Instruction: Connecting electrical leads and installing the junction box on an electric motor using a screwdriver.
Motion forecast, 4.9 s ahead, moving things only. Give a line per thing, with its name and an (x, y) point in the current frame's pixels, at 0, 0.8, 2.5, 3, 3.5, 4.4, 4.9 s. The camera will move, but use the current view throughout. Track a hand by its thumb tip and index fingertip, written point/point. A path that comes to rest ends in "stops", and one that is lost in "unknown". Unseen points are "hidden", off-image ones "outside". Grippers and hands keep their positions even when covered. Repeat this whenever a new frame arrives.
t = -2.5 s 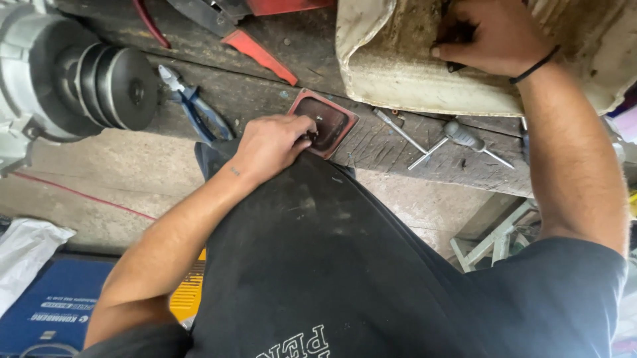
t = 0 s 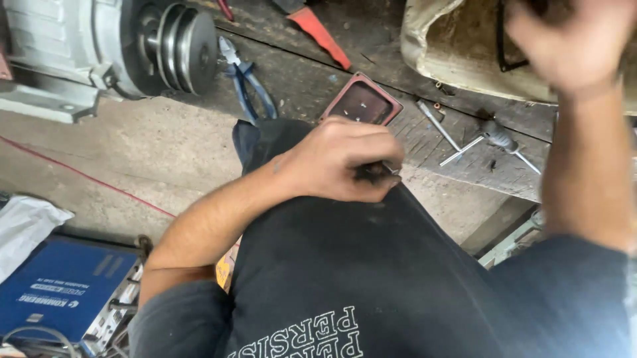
small metal screw: (394, 172) (311, 236) hidden (167, 169) (11, 219) hidden hidden
left hand: (393, 170)/(391, 168) (298, 242)/(300, 232) (321, 139)/(330, 134) (151, 182)/(156, 168) (21, 228)/(22, 213) (176, 230)/(171, 210) (261, 184)/(267, 169)

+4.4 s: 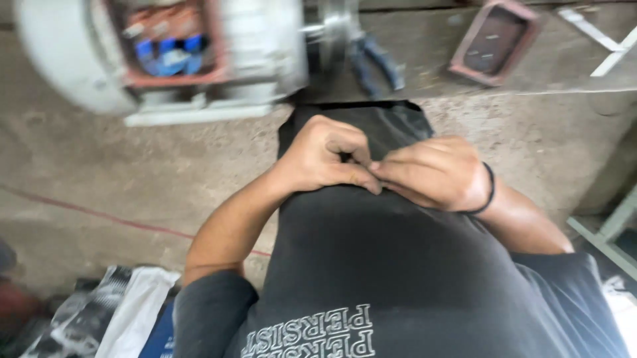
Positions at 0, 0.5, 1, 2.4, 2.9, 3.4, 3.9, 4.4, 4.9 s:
gray electric motor with red junction box: (179, 50) (179, 50) (179, 50) hidden hidden (272, 23) (267, 57) (255, 66) (255, 73)
left hand: (383, 188)/(367, 174) (450, 118)/(446, 106) (249, 127)/(242, 121) unknown

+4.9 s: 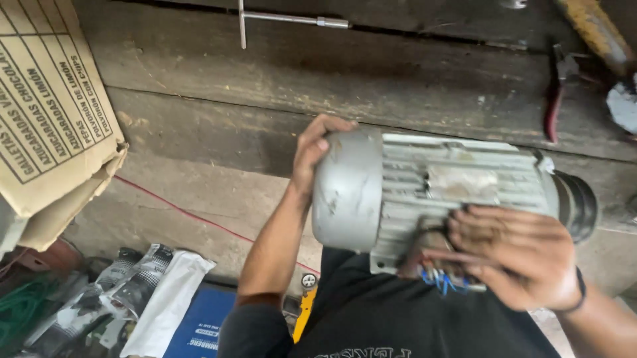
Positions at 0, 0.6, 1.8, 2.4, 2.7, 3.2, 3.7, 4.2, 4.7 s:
gray electric motor with red junction box: (443, 197) (419, 187) (432, 127) (415, 203) (417, 226) (424, 232) (431, 209) (427, 186) (422, 206)
left hand: (326, 142)/(349, 130) (320, 164)/(347, 150) (340, 124)/(363, 120) (321, 121)/(346, 112) (373, 220)/(381, 167) (411, 218)/(415, 180) (412, 209)/(411, 180) (410, 204)/(412, 179) (407, 204)/(411, 180)
right hand: (465, 265)/(452, 239) (482, 301)/(446, 273) (469, 208)/(451, 196) (503, 200)/(487, 180) (503, 184)/(492, 170) (490, 187)/(480, 180) (487, 196)/(471, 182) stops

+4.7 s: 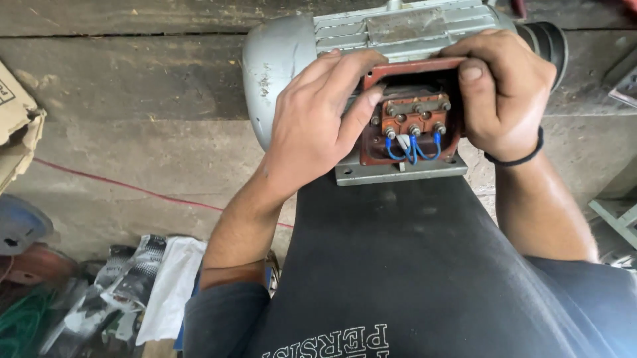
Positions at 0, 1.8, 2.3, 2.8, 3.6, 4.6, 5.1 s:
gray electric motor with red junction box: (393, 89) (433, 98) (397, 95) (366, 93) (411, 99) stops
small metal screw: hidden hidden (625, 79) (606, 110) (558, 193) (596, 170) (567, 181)
left hand: (375, 90)/(377, 63) (376, 88)/(365, 47) unknown
right hand: (472, 61)/(450, 56) (636, 123)/(631, 130) (620, 86)/outside outside outside outside outside

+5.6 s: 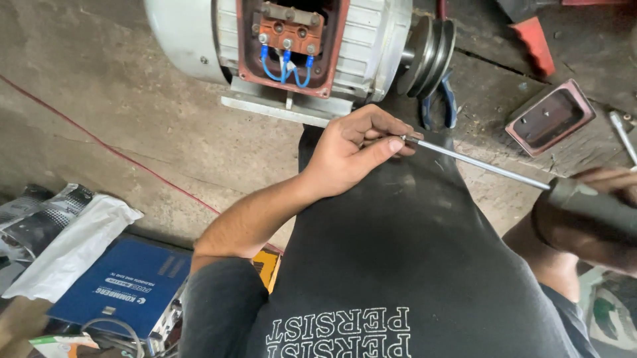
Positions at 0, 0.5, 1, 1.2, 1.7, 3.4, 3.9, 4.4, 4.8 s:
long screwdriver with gray handle: (542, 186) (480, 61) outside (422, 3) (391, 8) hidden hidden (452, 53) (445, 40)
small metal screw: (403, 138) (313, 2) outside hidden hidden hidden hidden hidden hidden
left hand: (398, 145)/(405, 134) (302, 5)/outside outside outside outside/(279, 0) outside outside outside outside
right hand: (627, 270)/(610, 193) (495, 113)/(517, 48) (444, 51)/outside (428, 69)/outside (382, 64)/outside unknown

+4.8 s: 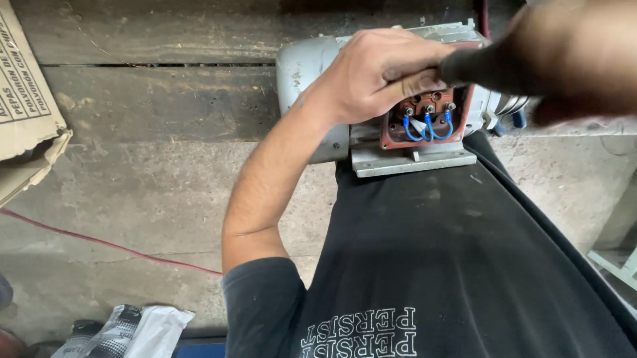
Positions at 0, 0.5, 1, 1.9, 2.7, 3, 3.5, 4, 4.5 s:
long screwdriver with gray handle: (473, 68) (489, 66) (487, 71) (469, 77) hidden hidden hidden outside outside
left hand: (446, 84)/(468, 58) (437, 77)/(449, 64) (427, 81)/(439, 73) (428, 84)/(431, 80) (445, 62)/(463, 45) (419, 77)/(447, 49) (605, 164)/(598, 154) (562, 92)/(561, 91) outside
right hand: (501, 126)/(515, 133) (538, 154)/(577, 78) (491, 91)/(498, 91) (536, 63)/(495, 42) unknown

